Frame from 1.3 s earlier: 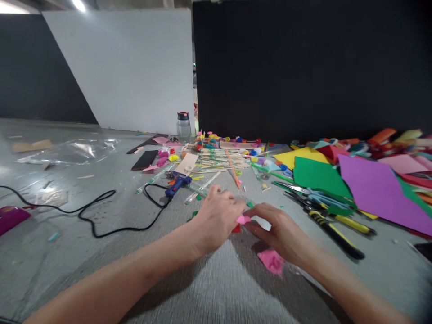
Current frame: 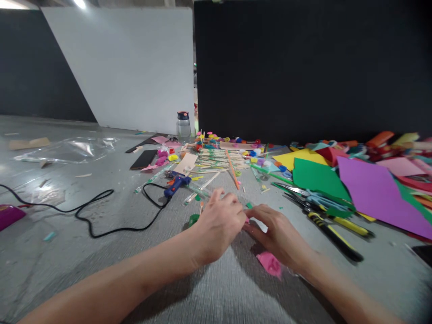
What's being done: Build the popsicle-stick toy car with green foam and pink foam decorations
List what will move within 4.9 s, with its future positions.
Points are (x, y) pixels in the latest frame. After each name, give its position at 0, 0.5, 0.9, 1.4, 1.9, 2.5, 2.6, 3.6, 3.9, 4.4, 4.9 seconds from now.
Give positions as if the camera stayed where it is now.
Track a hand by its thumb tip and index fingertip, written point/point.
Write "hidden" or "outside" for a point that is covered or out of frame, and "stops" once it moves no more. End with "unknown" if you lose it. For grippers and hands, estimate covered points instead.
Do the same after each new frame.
popsicle-stick toy car with green and pink decorations: (221, 220) (221, 220) (222, 220) (218, 224) (218, 224) (213, 224) stops
left hand: (240, 222)/(239, 228) (240, 221)/(238, 229) (243, 217)/(242, 218) (237, 195)/(235, 194) (191, 223)/(197, 195) (194, 233)/(201, 214) (194, 233)/(201, 214) (193, 232)/(201, 215) (193, 233)/(200, 217) stops
right hand: (244, 221)/(242, 222) (248, 223)/(241, 224) (255, 218)/(245, 218) (255, 218)/(245, 217) (255, 224)/(246, 224) (244, 222)/(244, 224) (245, 221)/(244, 224) (249, 218)/(245, 225) (249, 219)/(244, 225) (246, 224)/(232, 218) (243, 229)/(230, 213)

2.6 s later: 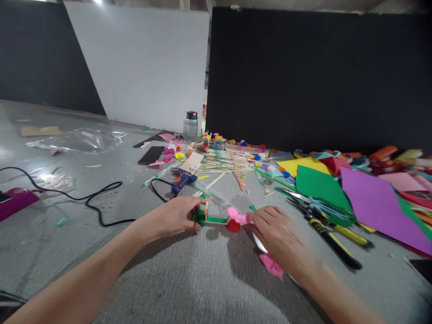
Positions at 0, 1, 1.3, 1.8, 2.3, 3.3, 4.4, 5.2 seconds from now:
left hand: (200, 229)/(207, 211) (199, 227)/(207, 212) (199, 228)/(206, 214) (200, 228)/(205, 215) (199, 227)/(205, 217) (208, 226)/(213, 208) stops
right hand: (249, 221)/(248, 224) (254, 218)/(249, 225) (254, 219)/(249, 224) (251, 223)/(238, 217) (248, 228)/(236, 212) (255, 225)/(245, 216) (250, 221)/(239, 209) (264, 212)/(257, 214)

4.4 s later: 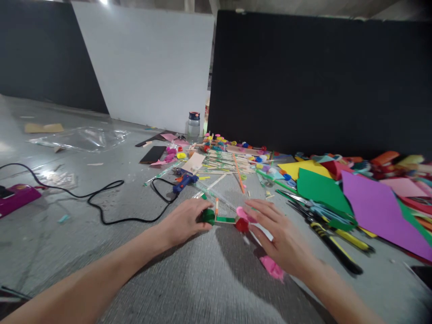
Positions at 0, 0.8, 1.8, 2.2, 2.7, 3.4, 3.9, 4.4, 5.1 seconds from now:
left hand: (209, 227)/(216, 210) (209, 225)/(215, 210) (211, 226)/(216, 212) (212, 226)/(216, 212) (211, 225)/(215, 210) (202, 196)/(202, 183) (238, 258)/(233, 230) (232, 264)/(226, 250) (230, 248)/(227, 251)
right hand: (252, 222)/(241, 211) (266, 214)/(258, 215) (248, 218)/(244, 210) (248, 218)/(244, 214) (255, 222)/(250, 220) (252, 234)/(244, 240) (246, 254)/(234, 227) (243, 249)/(231, 243) (237, 253)/(225, 250)

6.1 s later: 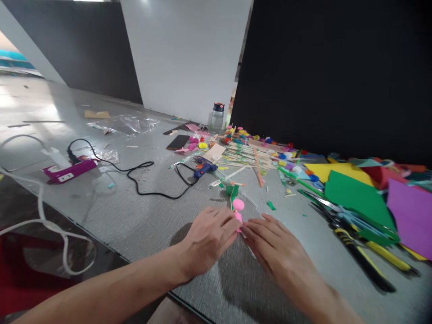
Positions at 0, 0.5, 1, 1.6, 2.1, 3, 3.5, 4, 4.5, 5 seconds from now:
popsicle-stick toy car with green and pink decorations: (234, 204) (234, 205) (233, 203) (234, 203) (234, 204) (238, 205) (245, 204) stops
left hand: (238, 230)/(238, 229) (237, 230)/(238, 229) (232, 220)/(234, 223) (227, 226)/(231, 227) (228, 227)/(235, 223) (232, 227)/(233, 227) (240, 221)/(240, 226) (265, 212)/(272, 215) (318, 221)/(305, 247) (217, 173)/(229, 164)
right hand: (251, 240)/(237, 232) (252, 240)/(240, 231) (252, 235)/(239, 225) (252, 233)/(237, 221) (253, 227)/(236, 217) (263, 229)/(258, 216) (285, 210)/(282, 223) (297, 210)/(280, 202) (299, 227)/(294, 207) (264, 227)/(265, 212)

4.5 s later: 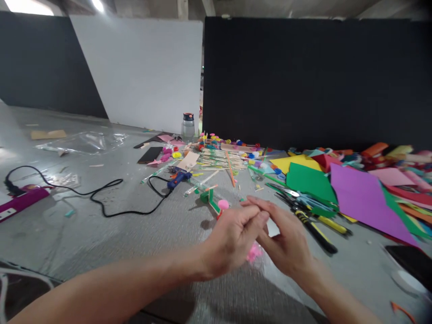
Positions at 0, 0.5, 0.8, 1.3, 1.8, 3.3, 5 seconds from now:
left hand: (264, 211)/(258, 235) (188, 182)/(198, 172) (197, 205)/(207, 186) (202, 209)/(207, 189) (201, 215)/(208, 198) stops
right hand: (254, 219)/(248, 203) (235, 225)/(235, 212) (232, 228)/(229, 221) (243, 227)/(236, 217) (252, 209)/(246, 206) (238, 210)/(234, 205) (244, 201)/(247, 220)

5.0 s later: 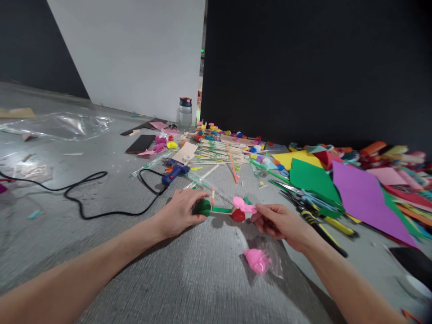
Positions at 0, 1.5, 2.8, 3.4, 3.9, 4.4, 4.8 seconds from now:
right hand: (253, 202)/(254, 222) (245, 211)/(240, 207) (244, 212)/(242, 209) (241, 206)/(241, 212) (246, 203)/(244, 211) (248, 207)/(248, 215) (253, 209)/(247, 210)

